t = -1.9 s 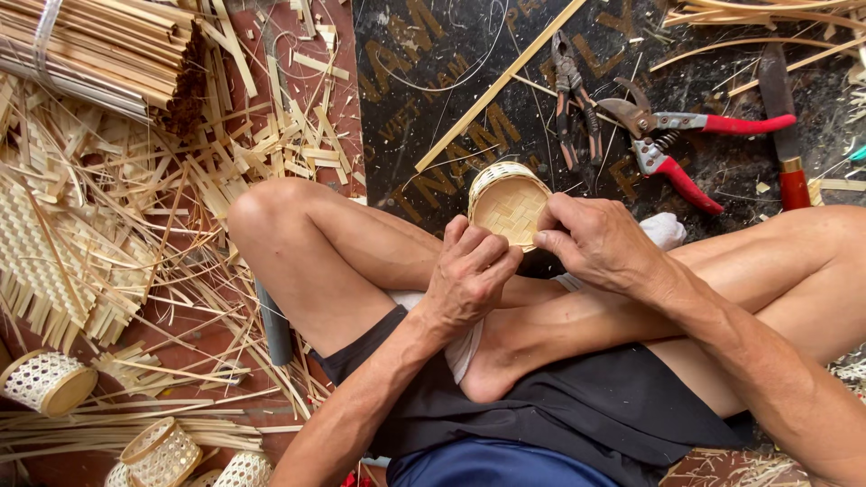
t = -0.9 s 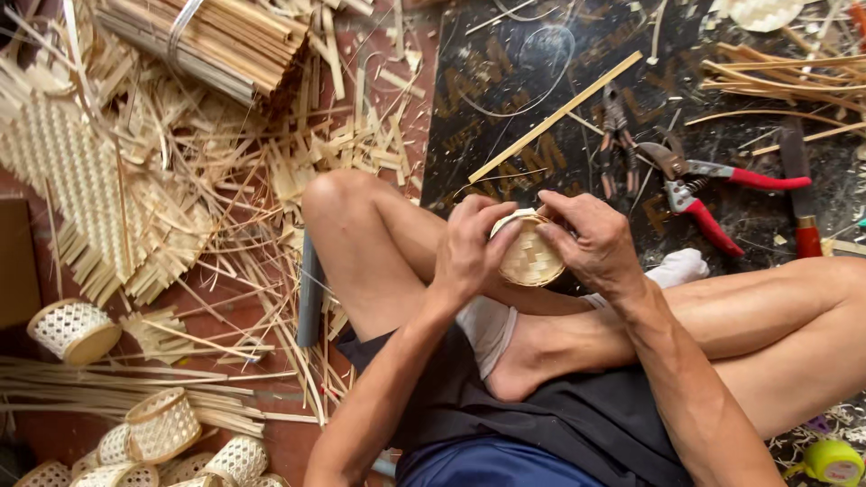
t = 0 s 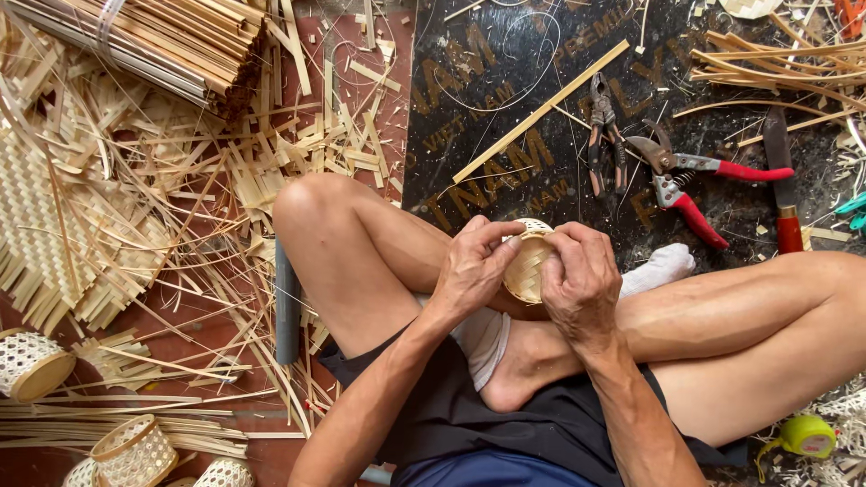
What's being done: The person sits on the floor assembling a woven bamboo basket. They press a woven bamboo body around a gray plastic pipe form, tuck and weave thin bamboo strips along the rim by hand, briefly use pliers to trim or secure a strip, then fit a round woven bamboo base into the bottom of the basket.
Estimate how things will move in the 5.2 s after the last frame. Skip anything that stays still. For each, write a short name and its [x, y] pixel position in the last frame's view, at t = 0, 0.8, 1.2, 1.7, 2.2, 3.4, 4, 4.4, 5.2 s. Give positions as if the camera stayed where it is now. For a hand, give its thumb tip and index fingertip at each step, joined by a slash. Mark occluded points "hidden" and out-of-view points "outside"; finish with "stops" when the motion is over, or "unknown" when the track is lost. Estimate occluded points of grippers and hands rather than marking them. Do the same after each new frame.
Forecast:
openwork woven bamboo basket body: [530, 260] [528, 262] [530, 265] [529, 265] [540, 265] [544, 265] [547, 238] [540, 219] [553, 209]
round woven bamboo base: [529, 269] [526, 276] [527, 276] [526, 273] [538, 272] [545, 271] [545, 274] [536, 214] [549, 209]
left hand: [517, 240]/[522, 226] [520, 244]/[521, 233] [527, 243]/[525, 230] [525, 240]/[523, 229] [529, 238]/[528, 227] [507, 258]/[514, 239] [508, 270]/[515, 247] [482, 245]/[491, 237] [518, 223]/[516, 201]
right hand: [558, 251]/[552, 233] [559, 255]/[555, 246] [560, 251]/[556, 248] [561, 253]/[556, 248] [548, 250]/[563, 242] [587, 251]/[579, 242] [593, 254]/[584, 248] [573, 250]/[565, 217] [539, 272]/[549, 259]

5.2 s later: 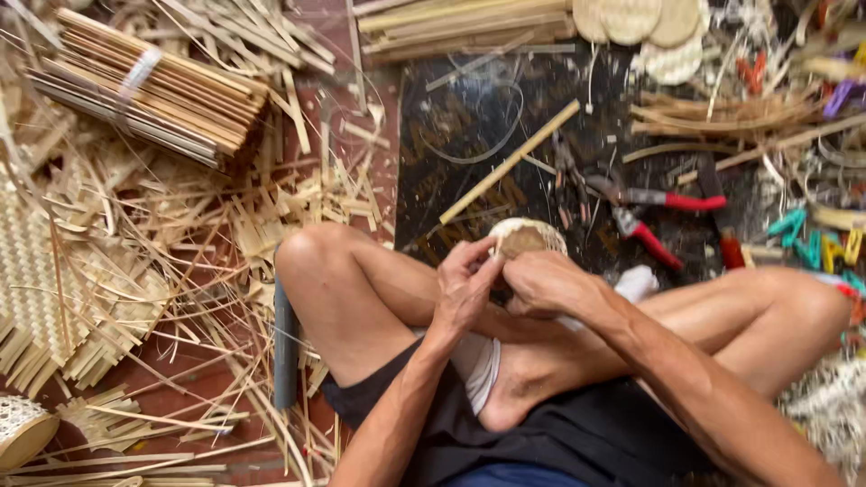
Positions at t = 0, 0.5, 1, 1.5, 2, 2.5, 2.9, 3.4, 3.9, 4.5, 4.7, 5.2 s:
openwork woven bamboo basket body: [528, 243] [529, 250] [517, 276] [524, 265] [521, 275] [520, 274] [523, 268] [523, 268] [523, 268] [519, 283] [512, 282] [508, 279]
round woven bamboo base: [524, 243] [523, 247] [514, 273] [524, 265] [518, 269] [516, 269] [517, 264] [517, 264] [517, 264] [516, 279] [512, 279] [503, 275]
gray plastic pipe: [286, 346] [286, 346] [286, 346] [286, 346] [286, 346] [286, 346] [286, 346] [218, 322] [708, 258] [699, 326] [695, 327] [695, 342]
left hand: [498, 257]/[494, 238] [502, 253]/[498, 236] [488, 278]/[477, 261] [499, 275]/[495, 269] [494, 273]/[487, 256] [488, 274]/[481, 260] [398, 220]/[393, 213] [259, 336]/[248, 349] [498, 262]/[487, 223] [489, 277]/[484, 268] [471, 273]/[471, 261] [521, 317]/[512, 291]
right hand: [520, 302]/[528, 289] [562, 278]/[552, 243] [539, 272]/[542, 242] [499, 347]/[524, 315] [555, 270]/[551, 257] [560, 254]/[556, 247] [615, 205]/[614, 199] [618, 201]/[613, 191] [813, 411]/[800, 289] [767, 379]/[758, 342] [735, 361]/[734, 333] [697, 359]/[726, 345]

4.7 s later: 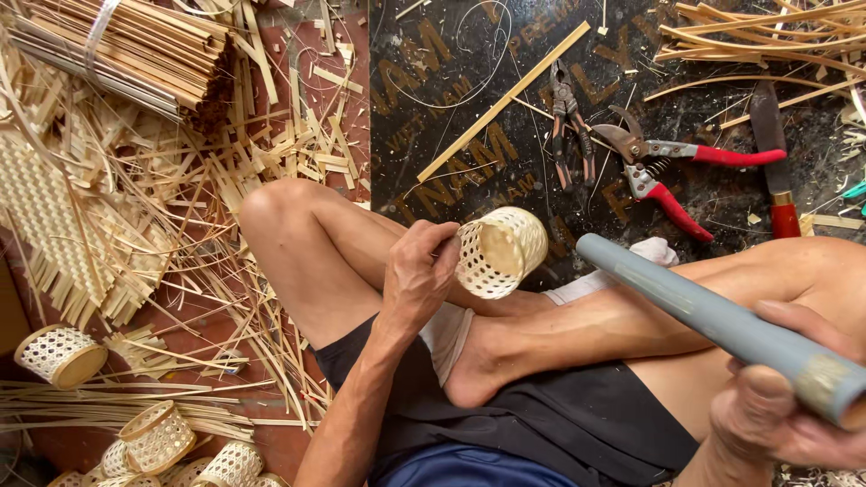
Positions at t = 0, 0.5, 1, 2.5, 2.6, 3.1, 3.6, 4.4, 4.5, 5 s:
openwork woven bamboo basket body: [499, 252] [491, 249] [503, 259] [504, 247] [506, 244] [510, 243] [510, 238] [513, 246] [514, 248] [506, 236]
round woven bamboo base: [502, 248] [482, 243] [488, 245] [477, 245] [477, 245] [463, 244] [468, 240] [449, 247] stops
gray plastic pipe: [717, 322] [712, 341] [600, 349] [508, 285] [506, 289] [516, 281] [506, 280] [585, 329] [618, 344] [757, 196]
left hand: [457, 238]/[457, 226] [505, 292]/[496, 262] [492, 332]/[498, 296] [491, 305]/[499, 283] [495, 309]/[501, 287] [499, 300]/[503, 283] [497, 294]/[502, 281] [483, 290]/[494, 264] [485, 291]/[497, 266] [481, 272]/[475, 258]
right hand: [757, 374]/[774, 332] [710, 363]/[753, 350] [701, 468]/[697, 461] [533, 322]/[518, 288] [538, 322]/[516, 283] [552, 313]/[530, 278] [564, 306]/[538, 270] [676, 420]/[637, 339] [698, 449]/[682, 375] [695, 270]/[718, 237]

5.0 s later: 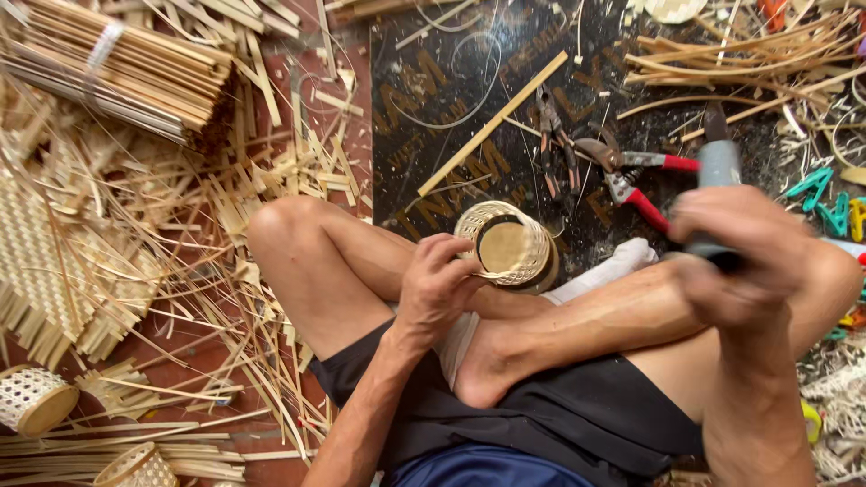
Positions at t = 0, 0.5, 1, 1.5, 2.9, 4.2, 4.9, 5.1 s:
openwork woven bamboo basket body: [502, 243] [388, 201] [370, 176] [370, 167] [363, 179] [531, 223] stops
gray plastic pipe: [719, 189] [705, 127] stops
thin curled bamboo rim loop: hidden [498, 201] [492, 179] [595, 21] outside stops
short curved bamboo strip: hidden [582, 252] [582, 252] [582, 252] [597, 72] [568, 51] stops
bamboo rim ring: hidden hidden hidden hidden hidden outside outside [545, 118]
yellow plastic clothespin: hidden hidden hidden outside outside outside outside [498, 78]
orange plastic clothespin: hidden hidden hidden hidden hidden hidden outside [561, 69]
left hand: [480, 279]/[474, 265] [368, 230]/[373, 223] [360, 210]/[377, 203] [377, 206]/[389, 200] [384, 209]/[399, 207] [435, 196]/[440, 197] [415, 198]/[423, 194] [464, 166]/[486, 163]
right hand: [674, 257]/[690, 227] [587, 186]/[588, 186] [526, 246]/[527, 245] [639, 80]/[639, 93] [514, 115]/[523, 109] [597, 178]/[590, 173] outside [574, 169]/[567, 156]

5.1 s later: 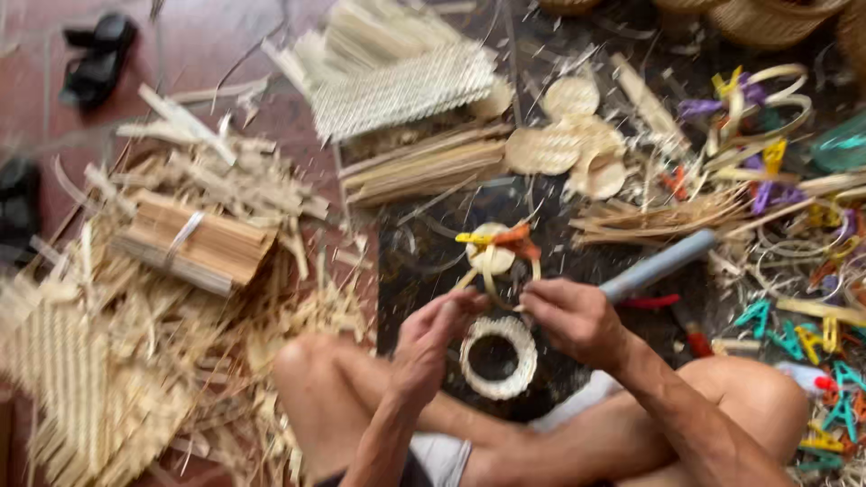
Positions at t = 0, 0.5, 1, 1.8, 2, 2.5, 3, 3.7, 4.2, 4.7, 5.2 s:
openwork woven bamboo basket body: [498, 356] [498, 356] [498, 356] [498, 356] [498, 356] [498, 356] [498, 356] [519, 359] [481, 360] [484, 389] [489, 393]
bamboo rim ring: [503, 277] [495, 344] [522, 405] [498, 402] [485, 375] [462, 329] [429, 347] [574, 327] [567, 354] [505, 396] [504, 395]
yellow plastic clothespin: [476, 239] [479, 309] [544, 347] [713, 302] stops
orange plastic clothespin: [516, 239] [518, 364] [538, 308] [718, 274] stops
long thin curved bamboo strip: hidden hidden hidden hidden hidden [569, 360] [452, 217] [443, 227] stops
left hand: [451, 308]/[470, 304] [478, 364]/[486, 363] [494, 388]/[506, 384] [484, 410]/[488, 403] [460, 365]/[461, 360] [469, 336]/[467, 334] [459, 370]/[451, 359] [480, 341]/[479, 324] [455, 336]/[452, 325] [479, 352]/[481, 343] [493, 361]/[501, 360]
right hand: [540, 309]/[531, 300] [535, 381]/[520, 365] [534, 321]/[534, 295] [642, 301]/[622, 288] [546, 329]/[568, 316] [567, 315]/[567, 316] [538, 243]/[536, 246] [573, 309]/[566, 304] [555, 320]/[546, 311] [502, 368]/[491, 354] [521, 366]/[509, 350]

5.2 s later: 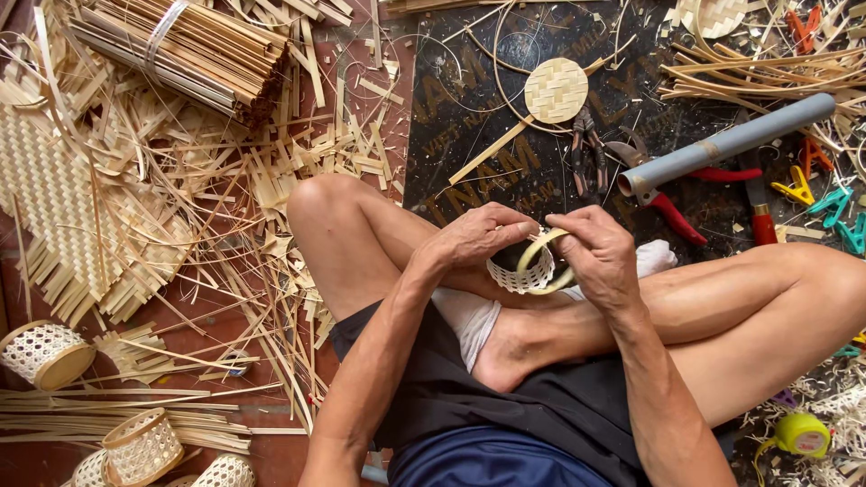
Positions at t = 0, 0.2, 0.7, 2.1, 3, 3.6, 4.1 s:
bamboo rim ring: [547, 261] [536, 266] [533, 271] [525, 270] [517, 243] [522, 235] [524, 252]
left hand: [527, 230]/[532, 233] [532, 226]/[538, 228] [530, 228]/[533, 228] [533, 220]/[531, 223] [521, 224]/[524, 220] [509, 226]/[509, 222] [511, 252]/[505, 235]
right hand: [561, 237]/[551, 218] [562, 241]/[555, 222] [576, 267]/[565, 245] [561, 262]/[561, 247] [548, 240]/[544, 228] [545, 236]/[536, 225] [531, 272]/[542, 235]

